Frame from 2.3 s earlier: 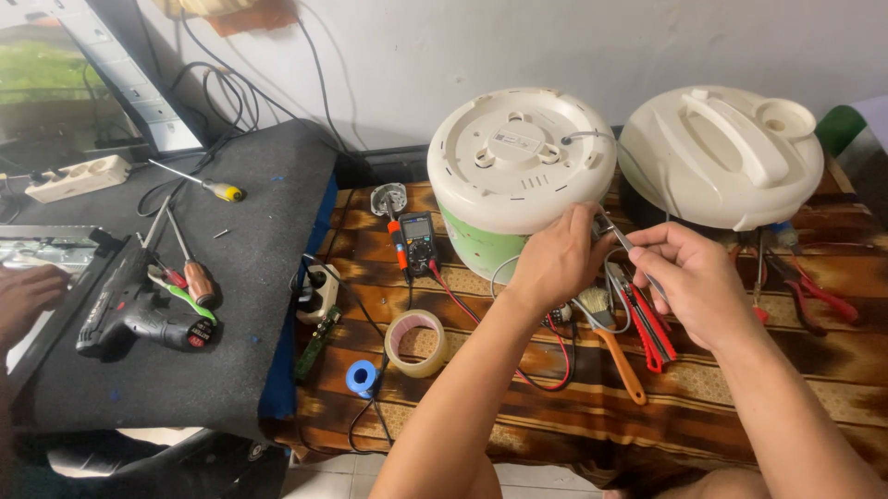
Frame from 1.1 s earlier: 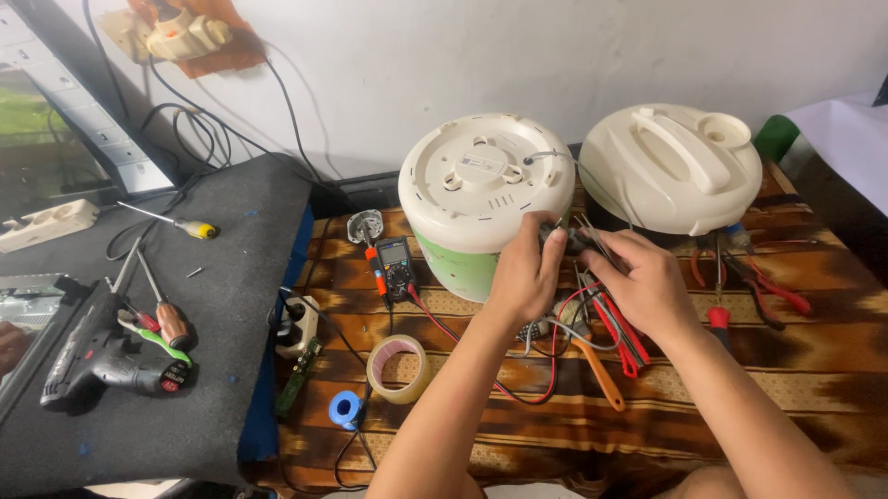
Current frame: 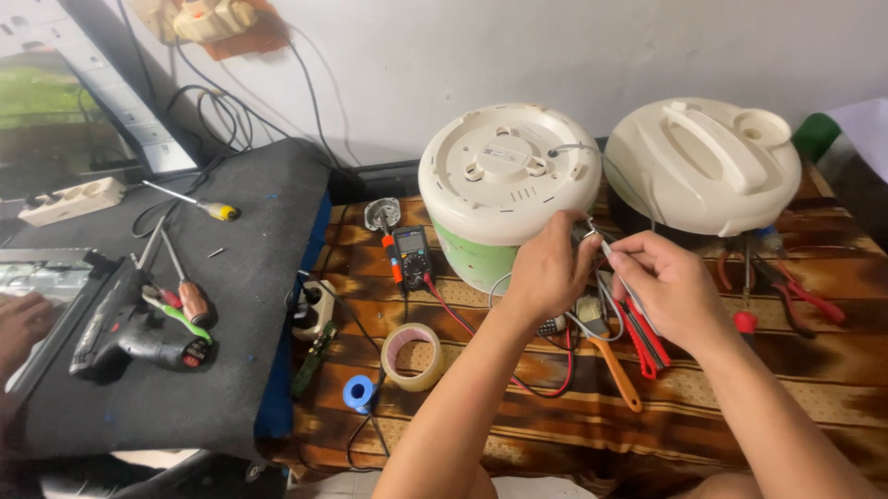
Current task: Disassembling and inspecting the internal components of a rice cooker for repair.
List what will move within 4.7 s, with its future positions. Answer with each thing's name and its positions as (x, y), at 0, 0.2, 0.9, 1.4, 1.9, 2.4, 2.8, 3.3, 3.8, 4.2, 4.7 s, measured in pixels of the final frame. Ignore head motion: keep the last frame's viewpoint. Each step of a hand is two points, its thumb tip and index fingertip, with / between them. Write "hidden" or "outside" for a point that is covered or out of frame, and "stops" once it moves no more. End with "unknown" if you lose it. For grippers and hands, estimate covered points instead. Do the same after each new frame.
metal tweezers: (619, 270) (626, 250) (621, 255) (620, 253) (620, 255) (628, 265) stops
right hand: (614, 260)/(605, 259) (628, 255)/(623, 252) (625, 260)/(626, 259) (629, 262)/(625, 262) (631, 265)/(627, 266) stops

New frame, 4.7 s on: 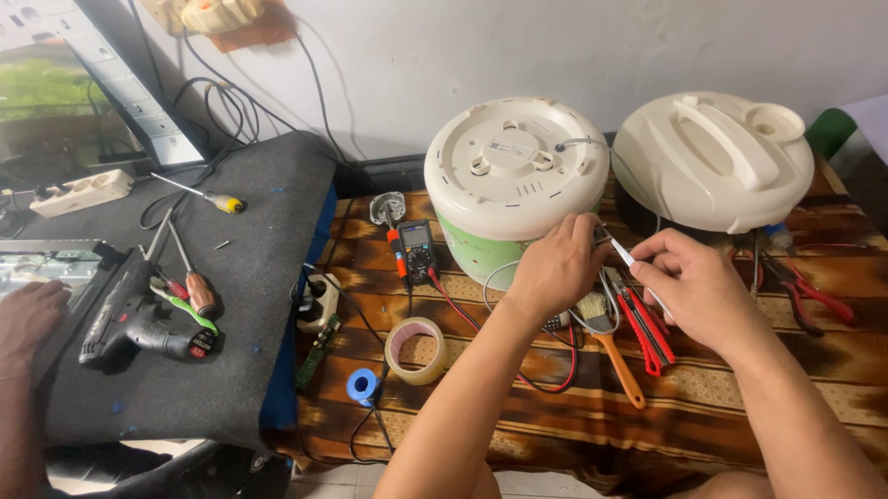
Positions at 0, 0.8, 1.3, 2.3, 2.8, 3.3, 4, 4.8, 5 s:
grey power plug with cord: (599, 234) (582, 226) (575, 224) (573, 222) (579, 224) (577, 223) (588, 231) (600, 232) (599, 231)
metal tweezers: (633, 263) (637, 230) (638, 249) (643, 252) (644, 249) (634, 242) (623, 254) (640, 261) (640, 262)
left hand: (608, 248)/(592, 228) (598, 229)/(583, 215) (580, 215)/(584, 211) (579, 221)/(579, 210) (586, 225)/(586, 210) (588, 229)/(581, 210) (599, 239)/(583, 219) (606, 243)/(595, 226) (606, 242)/(595, 224)
right hand: (633, 267)/(631, 269) (655, 243)/(651, 232) (618, 260)/(624, 237) (632, 253)/(622, 241) (631, 250)/(621, 239) (639, 247)/(631, 232) (628, 258)/(616, 250) (643, 263)/(632, 230) (644, 261)/(631, 227)

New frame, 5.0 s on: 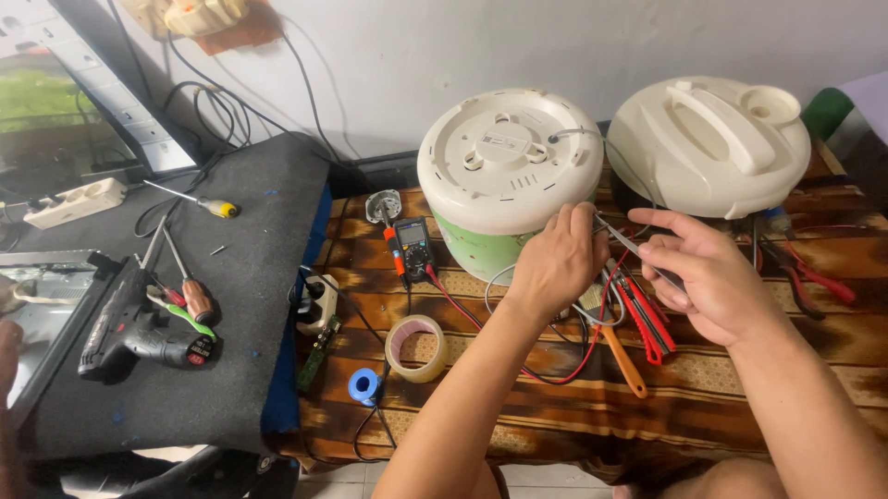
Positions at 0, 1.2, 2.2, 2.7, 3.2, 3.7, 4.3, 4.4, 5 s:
white and green rice cooker: (509, 180) (509, 180) (509, 180) (509, 180) (509, 180) (509, 180) (464, 198) (478, 192) (552, 183)
grey power plug with cord: (595, 222) (510, 199) (539, 215) (566, 210) (576, 220) (472, 219) hidden hidden hidden
pair of multimeter test probes: hidden (562, 202) (603, 204) (636, 196) (657, 239) (525, 220) hidden hidden hidden
metal tweezers: (638, 251) (641, 211) hidden hidden hidden hidden hidden hidden hidden
left hand: (603, 233)/(591, 214) (516, 196)/(513, 185) (525, 199)/(546, 200) (566, 203)/(580, 210) (573, 214)/(583, 212) (466, 207)/(481, 202) (573, 285)/(565, 265) (583, 293)/(577, 266) (577, 303)/(579, 293)
right hand: (642, 251)/(628, 216) (658, 236)/(659, 220) (590, 253)/(591, 207) (620, 231)/(632, 191) (616, 230)/(610, 239) (621, 260)/(604, 271) (481, 161)/(472, 150) (401, 166)/(401, 156) (436, 163)/(437, 158)

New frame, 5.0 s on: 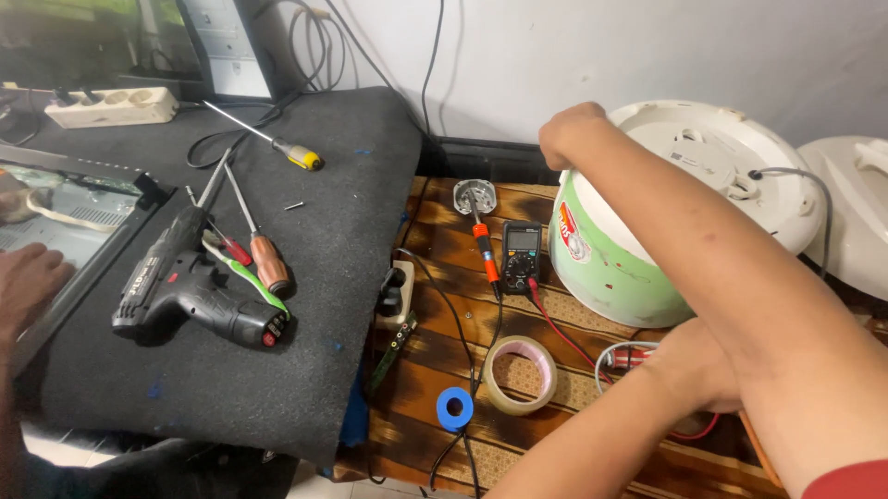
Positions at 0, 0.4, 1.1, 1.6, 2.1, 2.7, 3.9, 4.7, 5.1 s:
white and green rice cooker: (680, 208) (677, 206) (677, 203) (682, 203) (680, 200) (675, 203) (672, 199) (662, 205) (662, 205)
grey power plug with cord: hidden hidden (617, 286) (603, 281) (569, 281) (568, 277) (569, 275) (690, 296) (787, 305)
pair of multimeter test probes: hidden hidden (731, 281) (719, 279) (681, 270) (673, 262) hidden outside outside
left hand: (765, 359)/(749, 344) (719, 337)/(703, 327) (609, 290)/(608, 282) (594, 285)/(595, 281) (557, 277)/(567, 283) (557, 276)/(566, 281) (554, 275)/(567, 277) (664, 287)/(660, 278) (756, 293)/(733, 283)
right hand: (565, 157)/(561, 152) (565, 161)/(560, 152) (553, 165)/(556, 156) (565, 174)/(556, 161) (559, 179)/(545, 170) (540, 169)/(538, 162) (539, 166)/(539, 163) (718, 231)/(705, 220) (793, 362)/(775, 340)

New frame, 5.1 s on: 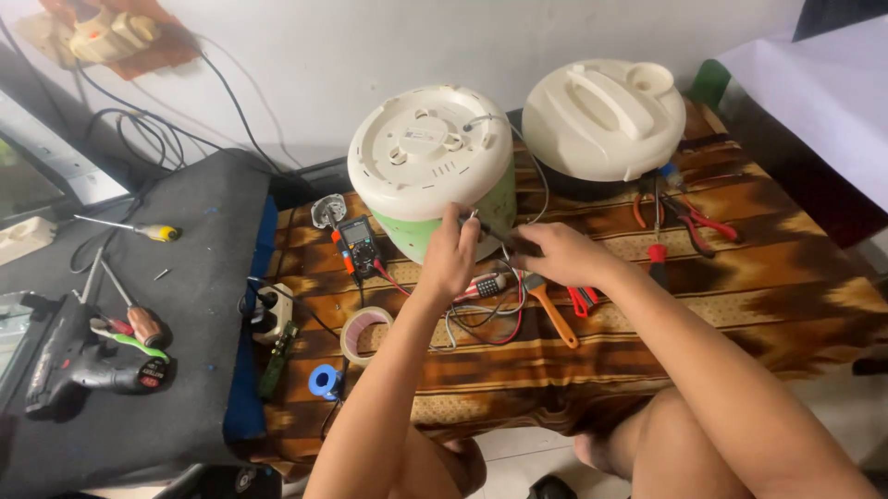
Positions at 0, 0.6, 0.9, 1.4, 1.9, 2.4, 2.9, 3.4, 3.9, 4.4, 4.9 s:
grey power plug with cord: (469, 222) (489, 257) (484, 266) (484, 271) hidden hidden hidden (474, 275) stops
pair of multimeter test probes: (499, 236) (523, 233) (504, 248) (500, 257) (494, 251) stops
red utility knife: (581, 297) (581, 297) (581, 297) (574, 282) (582, 267) (558, 249) (563, 213) (590, 143) stops
left hand: (474, 219)/(473, 216) (502, 268)/(488, 253) (499, 274)/(488, 263) (498, 280)/(490, 265) (501, 271)/(492, 254) (506, 212)/(507, 204) (484, 187)/(485, 185) (453, 193)/(451, 175) stops
right hand: (510, 259)/(509, 247) (545, 266)/(549, 265) (556, 229)/(552, 234) (546, 263)/(564, 251) (559, 244)/(568, 231) (531, 231)/(519, 212) (555, 199)/(544, 197) (512, 119)/(508, 112) (508, 117)/(506, 115) stops

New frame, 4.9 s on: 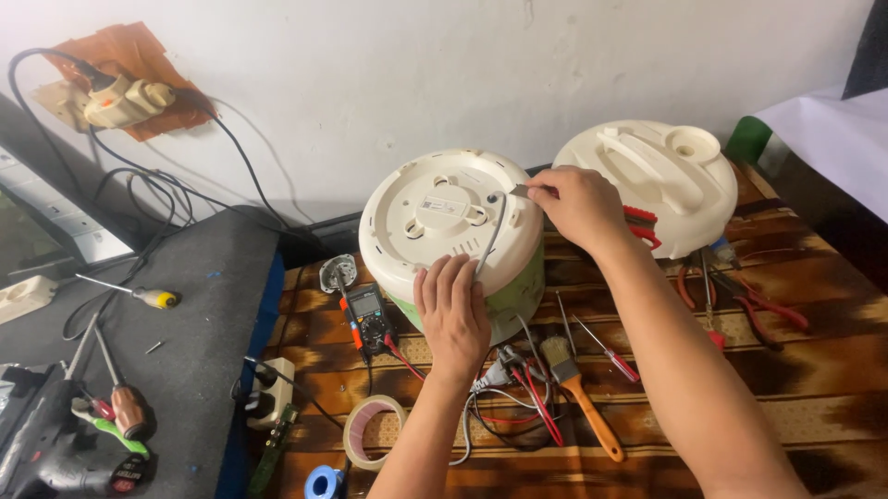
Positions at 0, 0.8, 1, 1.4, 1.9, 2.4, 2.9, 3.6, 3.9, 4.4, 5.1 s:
white and green rice cooker: (452, 243) (452, 244) (453, 245) (452, 243) (453, 243) (452, 241) (455, 243) (478, 248) stops
red utility knife: (631, 222) (630, 221) (631, 227) (631, 225) (628, 229) (640, 230) (559, 192) (572, 179) (570, 183) (577, 199) (574, 192)
left hand: (478, 284)/(475, 261) (478, 286)/(474, 262) (478, 286)/(474, 262) (477, 285)/(473, 262) (478, 286)/(474, 262) (480, 287)/(472, 261) (512, 286)/(478, 254) (480, 281)/(473, 274) stops
right hand: (534, 191)/(529, 190) (533, 190)/(527, 190) (535, 192)/(530, 189) (535, 193)/(531, 191) (534, 189)/(530, 188) (550, 191)/(549, 181) (549, 198)/(550, 179) (569, 187)/(563, 175) (568, 191)/(563, 180) (575, 210)/(567, 199) (572, 199)/(568, 188)

